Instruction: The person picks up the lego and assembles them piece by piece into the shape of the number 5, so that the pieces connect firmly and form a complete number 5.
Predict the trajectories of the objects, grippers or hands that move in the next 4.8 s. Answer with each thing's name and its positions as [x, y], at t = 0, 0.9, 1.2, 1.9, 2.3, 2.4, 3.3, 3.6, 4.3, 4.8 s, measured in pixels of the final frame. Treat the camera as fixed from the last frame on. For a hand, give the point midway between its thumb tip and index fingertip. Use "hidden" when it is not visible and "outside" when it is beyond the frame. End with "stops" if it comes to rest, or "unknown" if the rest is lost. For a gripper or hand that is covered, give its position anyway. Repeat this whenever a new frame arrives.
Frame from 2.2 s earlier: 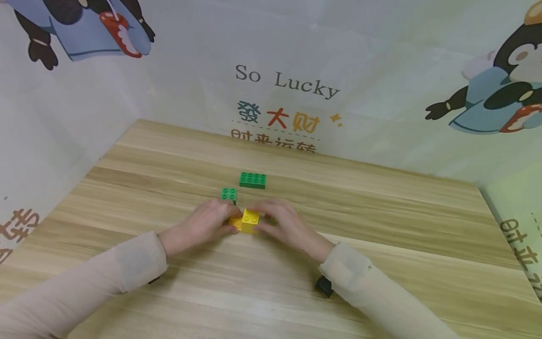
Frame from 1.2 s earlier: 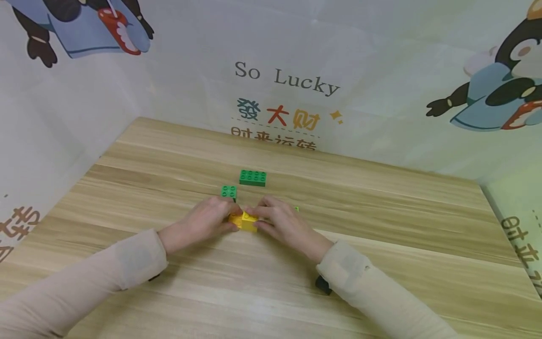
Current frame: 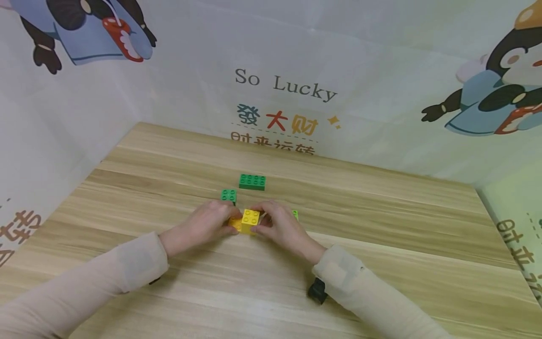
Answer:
long dark green brick: [252, 182] [252, 182] [252, 182] [252, 182] [252, 182] [252, 182] [255, 181] [255, 178] [246, 181] [241, 200]
left hand: [235, 221] [235, 217] [234, 198] [248, 178] [254, 179] [254, 179] [254, 180] [253, 177] [248, 181] [242, 200]

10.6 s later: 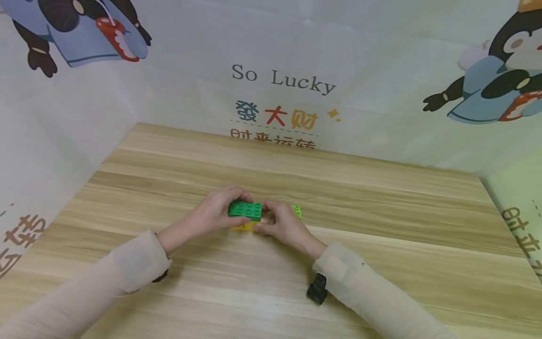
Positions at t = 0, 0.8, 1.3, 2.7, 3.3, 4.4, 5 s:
green square brick: hidden hidden [232, 190] [227, 190] [233, 188] [259, 181] [261, 183]
right hand: [250, 218] [262, 198] [241, 187] [224, 192] [229, 189] [253, 180] [254, 182]

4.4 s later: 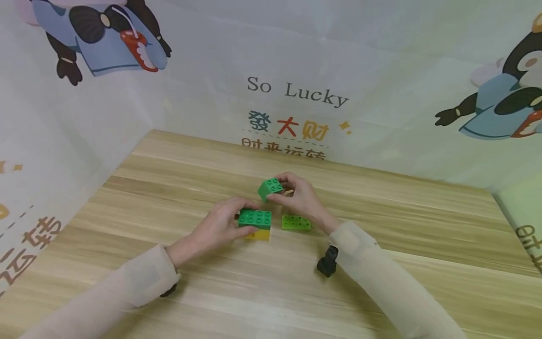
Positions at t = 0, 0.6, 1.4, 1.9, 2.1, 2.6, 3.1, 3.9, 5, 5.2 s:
green square brick: [270, 189] [272, 192] [267, 194] [258, 200] [256, 202] [253, 204] [250, 205] stops
right hand: [264, 188] [265, 190] [261, 193] [253, 198] [251, 202] [247, 205] [246, 207] stops

